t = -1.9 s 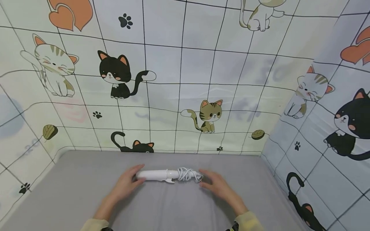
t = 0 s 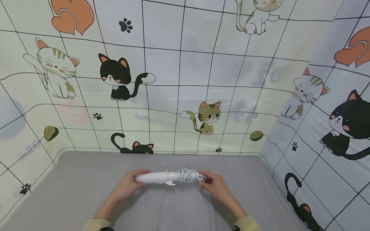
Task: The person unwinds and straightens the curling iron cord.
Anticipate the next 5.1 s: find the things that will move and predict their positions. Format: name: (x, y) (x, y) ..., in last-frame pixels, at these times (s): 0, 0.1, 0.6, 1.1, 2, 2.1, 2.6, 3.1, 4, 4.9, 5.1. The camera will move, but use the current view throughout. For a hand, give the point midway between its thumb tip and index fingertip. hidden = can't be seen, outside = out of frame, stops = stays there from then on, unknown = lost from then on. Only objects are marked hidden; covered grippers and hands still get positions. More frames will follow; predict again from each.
white curling iron with cord: (168, 177) (167, 177) (167, 175) (165, 173) (168, 173) (168, 173) (166, 173) (166, 177) (163, 176) (158, 177) (158, 178)
left hand: (150, 179) (150, 179) (149, 178) (146, 174) (150, 175) (149, 174) (147, 175) (147, 178) (144, 178) (138, 178) (138, 178)
right hand: (201, 180) (202, 179) (203, 179) (205, 177) (207, 174) (207, 174) (209, 172) (201, 170) (205, 178) (218, 177) (217, 178)

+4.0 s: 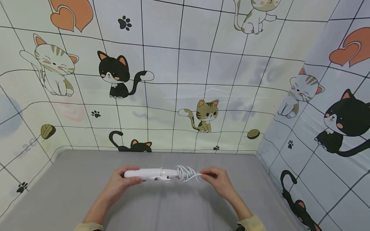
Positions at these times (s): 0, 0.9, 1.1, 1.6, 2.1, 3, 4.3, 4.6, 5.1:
white curling iron with cord: (161, 174) (156, 175) (156, 175) (158, 176) (158, 178) (152, 179) (152, 176) stops
left hand: (143, 175) (136, 175) (136, 176) (138, 177) (138, 179) (132, 181) (132, 178) stops
right hand: (203, 175) (215, 175) (215, 176) (209, 178) (197, 172) (212, 178) (217, 185) (214, 186) (204, 180)

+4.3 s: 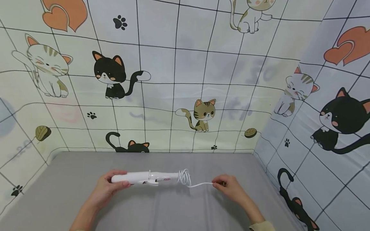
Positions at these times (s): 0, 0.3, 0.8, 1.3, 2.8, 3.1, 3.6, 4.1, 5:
white curling iron with cord: (150, 176) (149, 176) (150, 175) (149, 176) (141, 175) (143, 175) (144, 176) (142, 175) (135, 174)
left hand: (130, 180) (130, 180) (130, 179) (128, 179) (119, 177) (121, 177) (122, 178) (119, 177) (112, 177)
right hand: (215, 184) (213, 185) (202, 179) (199, 175) (217, 172) (204, 171) (198, 174) (196, 187) (205, 181)

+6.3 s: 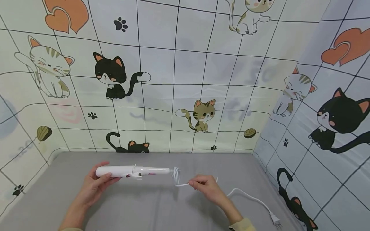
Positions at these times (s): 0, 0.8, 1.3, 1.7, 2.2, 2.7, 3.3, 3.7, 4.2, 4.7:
white curling iron with cord: (135, 171) (123, 169) (124, 169) (126, 169) (126, 170) (118, 170) (108, 171) (111, 170) (117, 171) (117, 170)
left hand: (111, 169) (98, 169) (99, 169) (102, 169) (102, 170) (93, 172) (81, 174) (85, 171) (92, 170) (91, 168)
right hand: (192, 184) (200, 177) (196, 178) (185, 169) (180, 172) (187, 175) (196, 173) (190, 172) (174, 167) (171, 174)

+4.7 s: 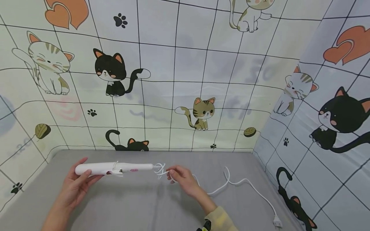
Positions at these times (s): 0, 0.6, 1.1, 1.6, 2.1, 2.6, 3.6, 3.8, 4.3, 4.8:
white curling iron with cord: (116, 167) (108, 168) (100, 165) (97, 166) (100, 169) (101, 169) (78, 164) (78, 166) (78, 170) (76, 174)
left hand: (90, 165) (81, 165) (71, 166) (67, 168) (71, 168) (72, 168) (46, 171) stops
right hand: (170, 172) (179, 175) (193, 168) (189, 172) (175, 171) (166, 171) (189, 160) (188, 161) (185, 168) (181, 170)

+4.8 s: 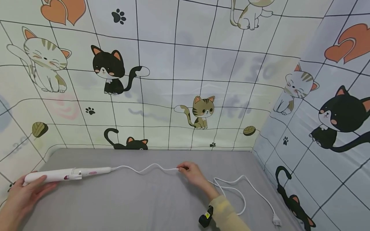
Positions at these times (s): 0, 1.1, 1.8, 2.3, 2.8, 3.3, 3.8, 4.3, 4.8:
right hand: (180, 169) (225, 178) (232, 184) (236, 178) (245, 176) (234, 181) (231, 200) (229, 198) (239, 169)

